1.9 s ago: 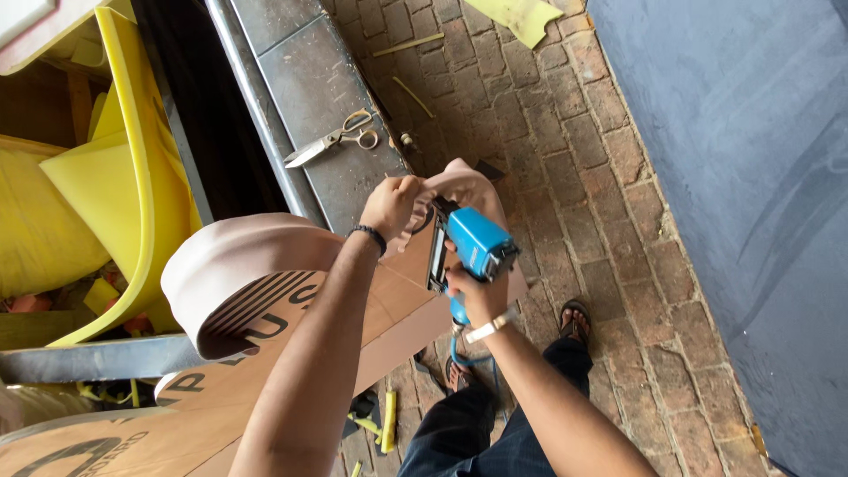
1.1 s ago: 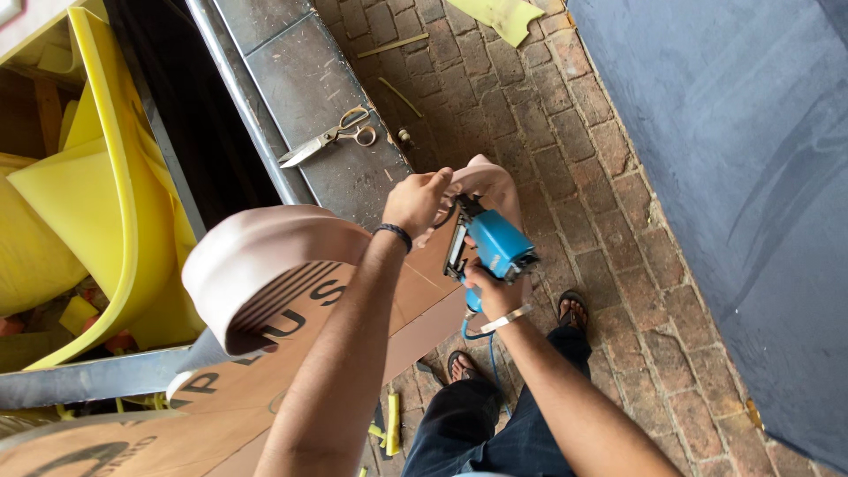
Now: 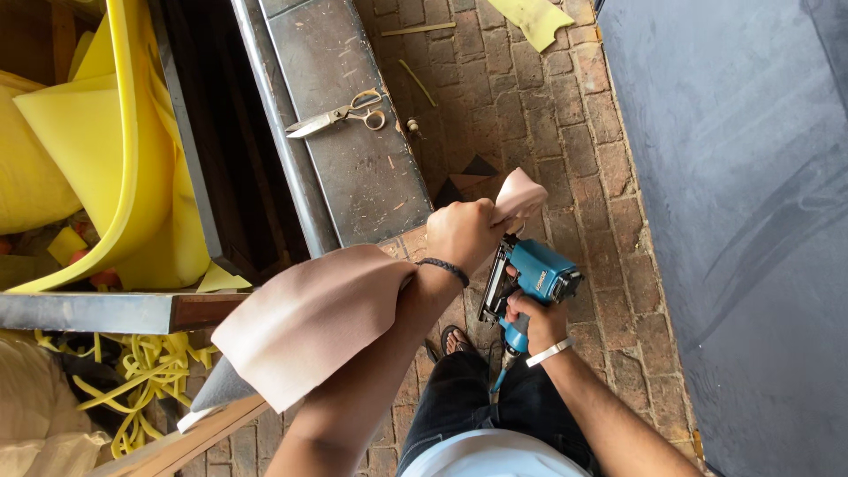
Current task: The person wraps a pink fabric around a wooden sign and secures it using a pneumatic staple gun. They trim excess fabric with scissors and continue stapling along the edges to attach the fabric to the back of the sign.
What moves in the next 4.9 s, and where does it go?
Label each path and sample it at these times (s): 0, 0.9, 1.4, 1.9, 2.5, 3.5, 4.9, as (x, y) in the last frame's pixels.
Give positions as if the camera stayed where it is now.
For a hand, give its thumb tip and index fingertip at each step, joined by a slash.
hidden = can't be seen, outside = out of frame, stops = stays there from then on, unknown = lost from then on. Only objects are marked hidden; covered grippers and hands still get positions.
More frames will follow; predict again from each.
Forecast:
blue pneumatic staple gun: (533, 276) (515, 248) (510, 246) (536, 265) (599, 293) (592, 299) (548, 244)
pink upholstery fabric: (325, 315) (273, 260) (270, 256) (272, 253) (302, 264) (302, 264) (293, 268)
curved wooden sign board: (245, 404) (297, 358) (287, 346) (298, 340) (347, 326) (347, 326) (370, 311)
left hand: (514, 219)/(488, 223) (466, 162)/(467, 196) (460, 163)/(462, 193) (462, 162)/(468, 192) (531, 302)/(544, 248) (540, 283)/(521, 308) (510, 154)/(501, 151)
right hand: (511, 300)/(510, 271) (480, 271)/(482, 248) (480, 273)/(479, 248) (513, 288)/(498, 259) (572, 318)/(551, 282) (580, 305)/(562, 294) (520, 257)/(511, 249)

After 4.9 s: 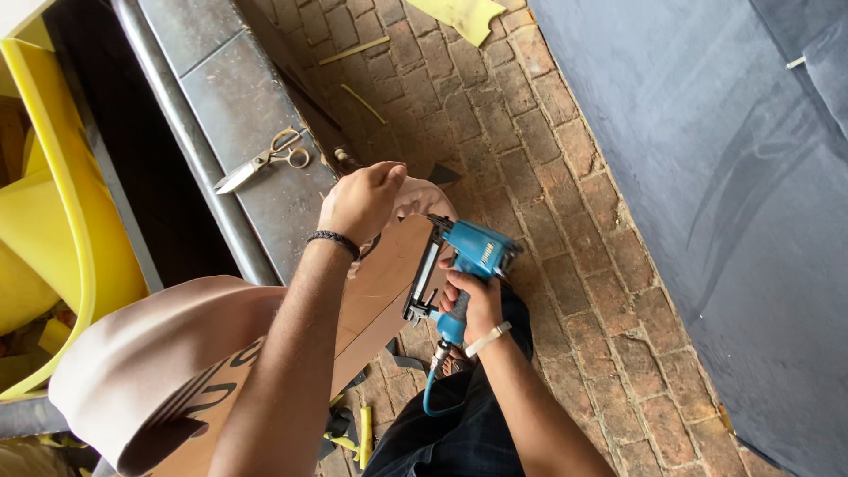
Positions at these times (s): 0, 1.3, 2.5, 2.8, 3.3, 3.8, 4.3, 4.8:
blue pneumatic staple gun: (468, 257) (271, 83) (240, 240) (240, 240) (240, 240) (255, 250) (250, 255) (233, 266)
pink upholstery fabric: (166, 351) (173, 341) (237, 417) (247, 417) (242, 426) (243, 438) stops
curved wooden sign board: (285, 371) (145, 387) (166, 380) (182, 375) (179, 375) (181, 385) (185, 380) (177, 379)
left hand: (399, 171)/(398, 167) (323, 224)/(279, 269) (303, 321)/(313, 343) (305, 318)/(311, 349) (310, 318)/(329, 332) (312, 320)/(331, 335) (317, 320)/(332, 339) (321, 327)/(331, 334)
right hand: (449, 274)/(442, 266) (324, 103)/(317, 97) (289, 298)/(289, 312) (302, 316)/(308, 319) (309, 313)/(314, 317) (309, 242)/(278, 254) (294, 239)/(292, 259) (285, 260)/(289, 270)

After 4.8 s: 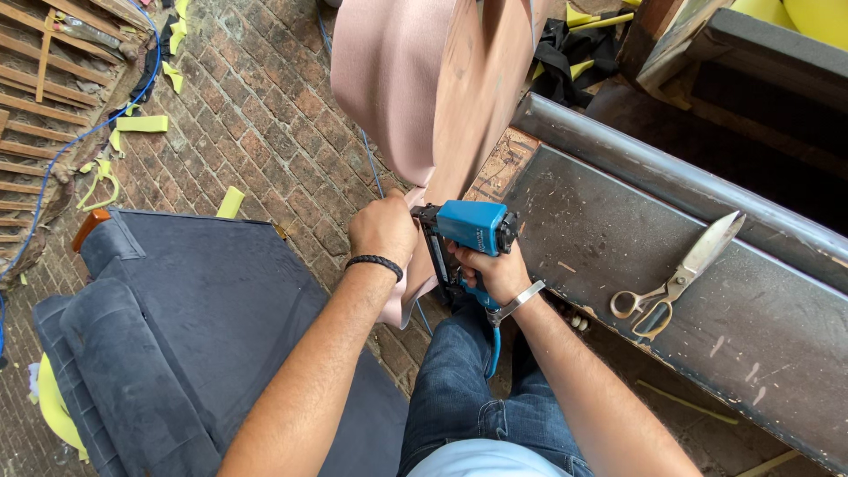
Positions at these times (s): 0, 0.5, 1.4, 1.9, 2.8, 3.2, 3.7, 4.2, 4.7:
blue pneumatic staple gun: (468, 233) (466, 239) (523, 216) (494, 226) (483, 218) (443, 288) (437, 273) (468, 259) (459, 265)
pink upholstery fabric: (395, 93) (392, 98) (405, 103) (398, 89) (406, 80) (409, 94) (410, 105) (402, 107) (398, 113)
curved wooden sign board: (477, 93) (473, 99) (465, 88) (460, 77) (455, 71) (460, 86) (463, 105) (463, 104) (463, 113)
left hand: (399, 211)/(394, 208) (397, 223)/(393, 208) (362, 239)/(387, 217) (377, 235)/(382, 206) (398, 243)/(382, 212) (394, 249)/(375, 219) (395, 260)/(377, 228) (389, 210)/(387, 205) (395, 246)/(379, 215)
right hand: (459, 254)/(454, 244) (459, 261)/(453, 244) (498, 236)/(544, 194) (383, 260)/(398, 228) (460, 233)/(504, 203) (442, 300)/(445, 284) (433, 286)/(432, 272) (459, 267)/(465, 258) (449, 279)/(454, 267)

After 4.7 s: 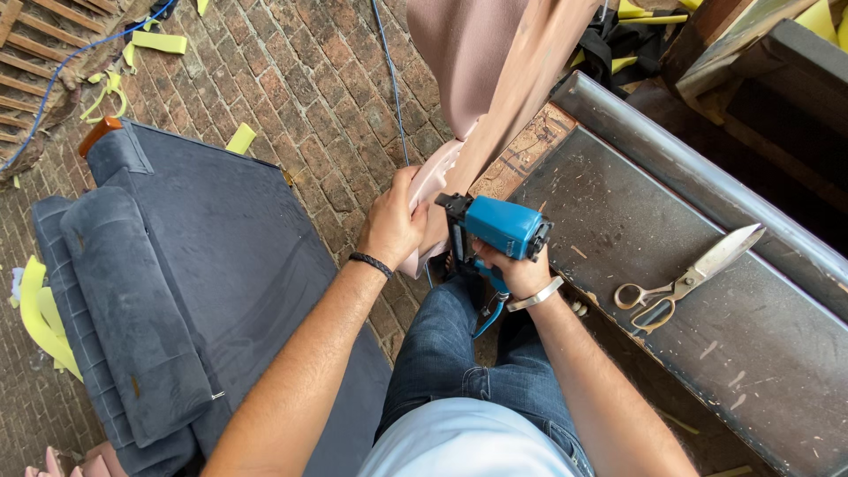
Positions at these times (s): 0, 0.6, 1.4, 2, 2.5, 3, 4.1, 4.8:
blue pneumatic staple gun: (497, 231) (477, 234) (515, 216) (602, 266) (676, 329) (632, 287) (600, 252) (484, 217)
pink upholstery fabric: (464, 66) (464, 70) (461, 58) (472, 47) (472, 47) (472, 47) (472, 47) (454, 36)
curved wooden sign board: (526, 80) (525, 85) (537, 71) (547, 83) (547, 83) (547, 83) (547, 83) (535, 58)
left hand: (426, 205)/(417, 171) (419, 222)/(419, 171) (438, 161)/(426, 170) (541, 272)/(551, 222) (574, 340)/(593, 309) (569, 300)/(570, 290) (525, 246)/(532, 270) (414, 172)/(428, 152)
right hand: (475, 246)/(481, 235) (457, 250)/(466, 227) (490, 230)/(492, 218) (585, 269)/(568, 257) (670, 327)/(644, 310) (629, 287)/(600, 277) (589, 254)/(559, 246) (459, 232)/(463, 223)

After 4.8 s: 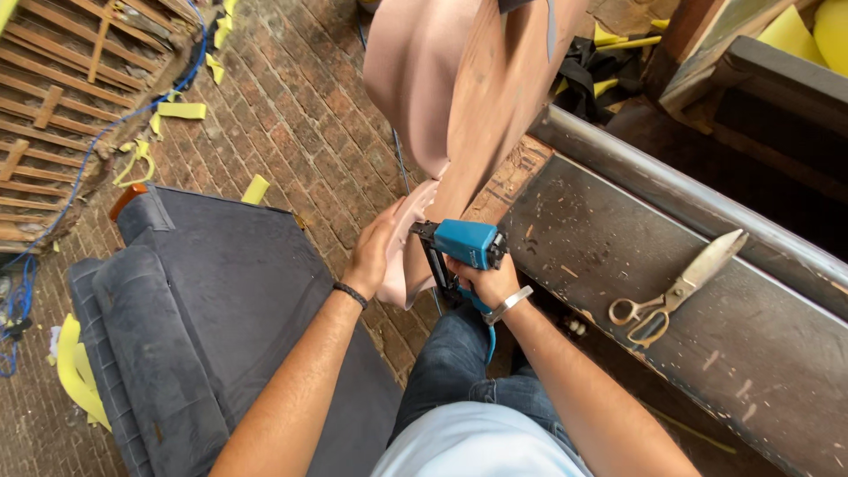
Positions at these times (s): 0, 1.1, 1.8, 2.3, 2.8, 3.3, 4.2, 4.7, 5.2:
blue pneumatic staple gun: (461, 248) (467, 244) (468, 244) (549, 227) (553, 233) (542, 226) (540, 205) (536, 222) (536, 222)
pink upholstery fabric: (417, 90) (418, 105) (418, 105) (416, 121) (416, 113) (384, 132) (384, 132) (391, 124) (409, 129)
curved wooden sign board: (497, 99) (496, 114) (496, 113) (479, 125) (434, 150) (410, 161) (410, 161) (411, 169) (429, 172)
left hand: (396, 211)/(410, 191) (396, 221)/(411, 210) (393, 217)/(413, 208) (374, 233)/(406, 236) (390, 252)/(426, 253) (371, 303)/(396, 301) (352, 298)/(369, 279) (401, 283)/(398, 249) (413, 270)/(410, 260)
right hand: (446, 262)/(450, 253) (452, 263)/(452, 257) (456, 259)/(459, 253) (520, 246)/(573, 207) (532, 271)/(578, 227) (523, 262)/(568, 216) (516, 229)/(544, 186) (405, 270)/(421, 247) (407, 262)/(408, 254)

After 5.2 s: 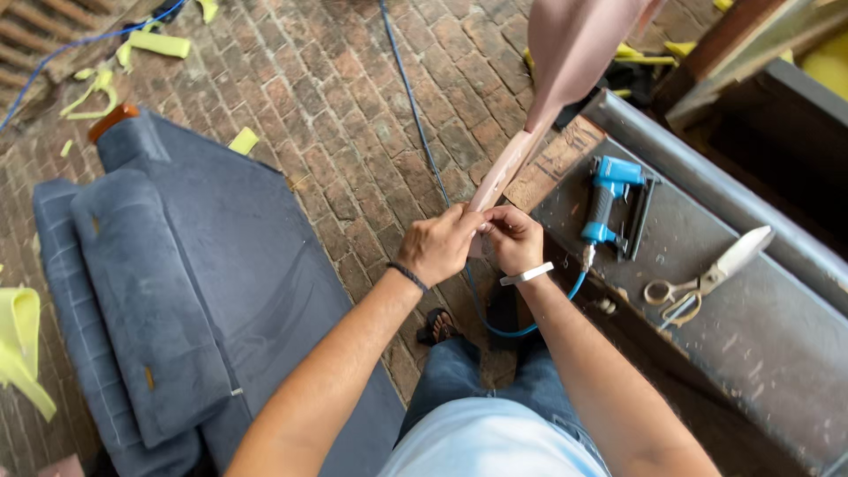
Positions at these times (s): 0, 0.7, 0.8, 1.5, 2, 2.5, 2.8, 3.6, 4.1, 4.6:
blue pneumatic staple gun: (613, 197) (613, 197) (613, 197) (615, 185) (596, 199) (519, 261) (513, 263) (523, 249) (588, 206) (581, 223)
pink upholstery fabric: (570, 60) (574, 42) (570, 46) (563, 53) (563, 49) (565, 71) (561, 82) (554, 81) (544, 90) (523, 154)
curved wooden sign board: (563, 113) (611, 57) (609, 59) (600, 67) (593, 68) (600, 97) (603, 107) (602, 104) (585, 106) (540, 160)
left hand: (474, 227)/(473, 217) (455, 222)/(441, 178) (456, 221)/(443, 183) (456, 217)/(445, 190) (453, 215)/(444, 201) (455, 217)/(443, 209) (457, 219)/(447, 211) (447, 223)/(442, 202) (424, 219)/(425, 205) (445, 250)/(433, 223)
right hand: (473, 217)/(476, 209) (452, 205)/(453, 197) (452, 206)/(454, 198) (567, 208)/(594, 180) (562, 211)/(584, 200) (482, 271)/(480, 261) (477, 272)/(476, 261) (490, 265)/(489, 249) (557, 225)/(581, 177) (459, 254)/(472, 234)

